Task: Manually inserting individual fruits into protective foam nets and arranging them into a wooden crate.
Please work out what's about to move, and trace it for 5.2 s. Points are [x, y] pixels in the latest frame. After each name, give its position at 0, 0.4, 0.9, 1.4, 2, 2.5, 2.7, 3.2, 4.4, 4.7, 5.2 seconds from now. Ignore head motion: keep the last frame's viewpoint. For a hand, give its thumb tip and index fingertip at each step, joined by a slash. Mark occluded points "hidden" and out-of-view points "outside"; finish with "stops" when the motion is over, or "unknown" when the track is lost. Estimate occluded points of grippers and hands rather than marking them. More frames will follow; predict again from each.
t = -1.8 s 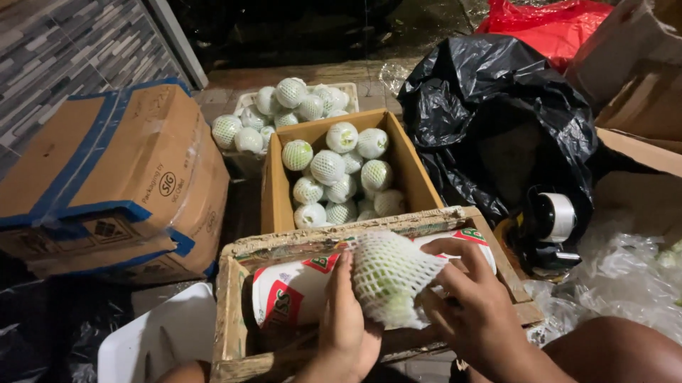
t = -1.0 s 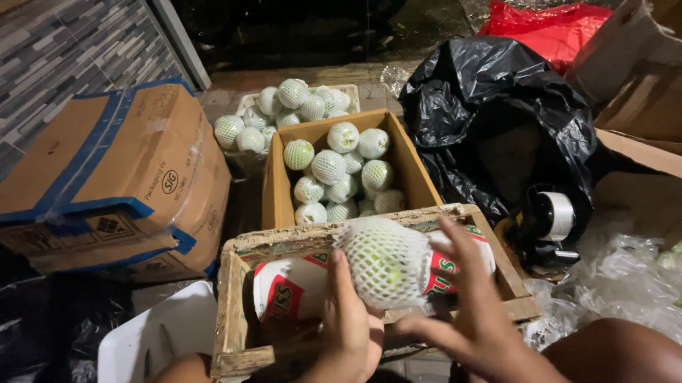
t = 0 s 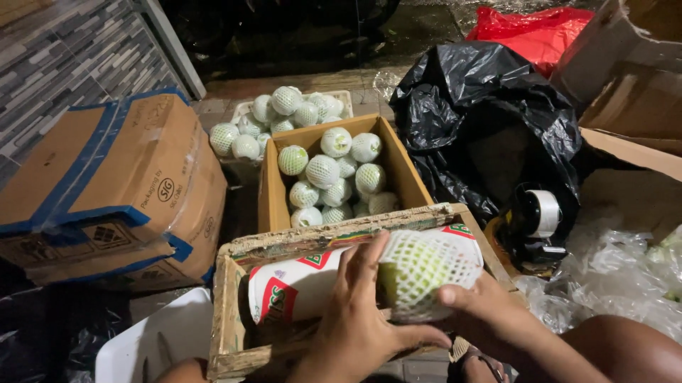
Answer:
green guava in white foam net: [422, 274] [429, 277] [427, 271] [430, 273] [421, 277] [397, 269] [408, 260] [476, 201] [521, 193] [507, 193] [460, 216]
left hand: [444, 343]/[381, 233] [401, 283]/[396, 242] [421, 323]/[382, 274] [415, 311]/[399, 301] [440, 343]/[371, 222] [404, 300]/[379, 253] [420, 286]/[393, 241] [362, 221]/[360, 208] [264, 230]/[282, 227] [280, 241]/[285, 248] [328, 241]/[328, 215]
right hand: [439, 296]/[412, 264] [464, 276]/[409, 269] [478, 261]/[413, 246] [481, 253]/[419, 251] [480, 259]/[409, 253] [451, 310]/[467, 204] [414, 313]/[428, 221] [508, 189]/[469, 177] [568, 178]/[514, 164] [542, 190]/[499, 167] [488, 215]/[447, 187]

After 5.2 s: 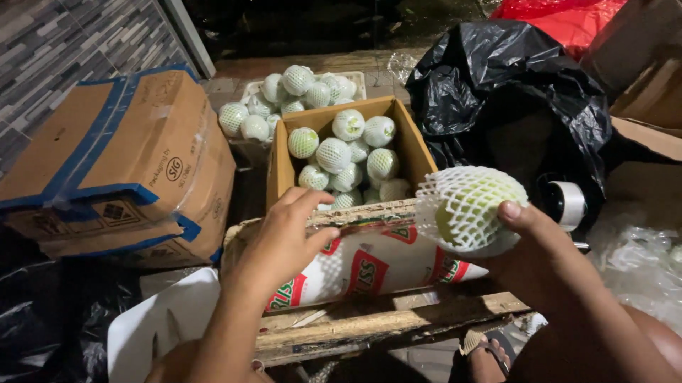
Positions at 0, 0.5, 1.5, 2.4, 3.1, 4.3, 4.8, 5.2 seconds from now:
green guava in white foam net: [474, 210] [528, 188] [491, 192] [506, 186] [580, 185] hidden hidden hidden
Bliss cling film roll: [368, 266] [368, 266] [368, 266] [381, 268] [375, 270] [355, 275] [353, 272] [350, 270]
left hand: [334, 231]/[334, 203] [282, 239]/[309, 216] [286, 227]/[285, 233] [310, 271]/[307, 275] [356, 268]/[349, 266] [459, 258]/[431, 253] [464, 253]/[434, 249] [443, 242]/[430, 251]
right hand: [506, 210]/[461, 179] [555, 194]/[515, 159] [528, 193]/[485, 164] [554, 178]/[506, 148] [644, 181]/[579, 149] unknown

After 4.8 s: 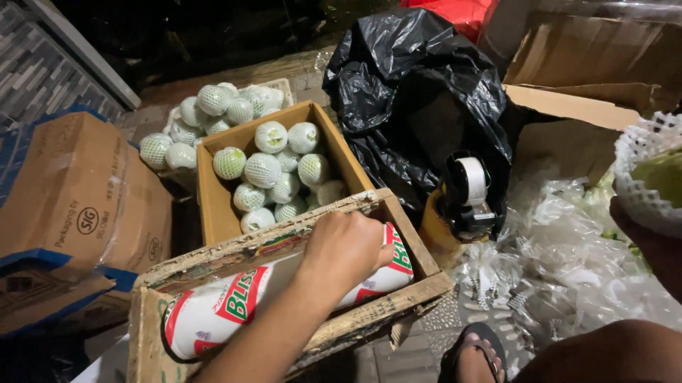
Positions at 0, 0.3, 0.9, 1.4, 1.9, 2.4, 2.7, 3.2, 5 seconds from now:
green guava in white foam net: hidden hidden [599, 177] [563, 194] [416, 283] [428, 243] [432, 233] [448, 227] hidden
Bliss cling film roll: [288, 289] [290, 287] [288, 290] [291, 291] [283, 310] [308, 287] [313, 280] [308, 266] [284, 275]
left hand: [390, 247]/[364, 249] [375, 239]/[365, 249] [374, 230]/[372, 246] [384, 224]/[371, 237] [377, 230]/[377, 232] [219, 295]/[236, 267] [229, 273]/[230, 279] [185, 250]/[193, 253] [224, 201]/[222, 198]

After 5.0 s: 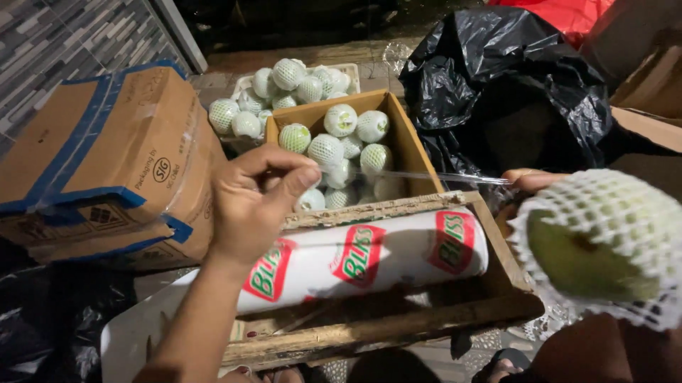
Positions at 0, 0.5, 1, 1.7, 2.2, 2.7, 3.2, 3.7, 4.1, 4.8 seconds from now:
green guava in white foam net: hidden hidden [508, 238] [414, 286] [388, 268] [381, 276] [380, 253] [380, 263] [377, 264] [360, 235]
Bliss cling film roll: [357, 259] [355, 275] [353, 292] [357, 275] [348, 278] [354, 279] [353, 281] [347, 283] stops
left hand: [327, 172]/[325, 169] [385, 240]/[370, 222] [388, 225]/[413, 192] [416, 173]/[410, 192] [423, 150]/[407, 175] [439, 218]/[422, 241] [408, 301]/[400, 309] outside/[378, 360] [359, 271]/[355, 261] [361, 256]/[358, 220]

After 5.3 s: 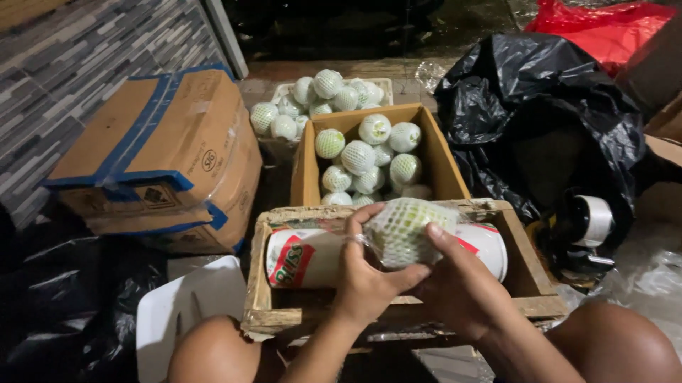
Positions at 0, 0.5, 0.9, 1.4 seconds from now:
green guava in white foam net: [410, 232] [396, 231] [388, 237] [410, 244]
left hand: [422, 267]/[383, 210] [394, 253]/[373, 237] [398, 254]/[375, 244] [414, 302]/[370, 221]
right hand: [429, 230]/[395, 227] [401, 250]/[383, 225] [410, 274]/[402, 241] [423, 246]/[399, 232]

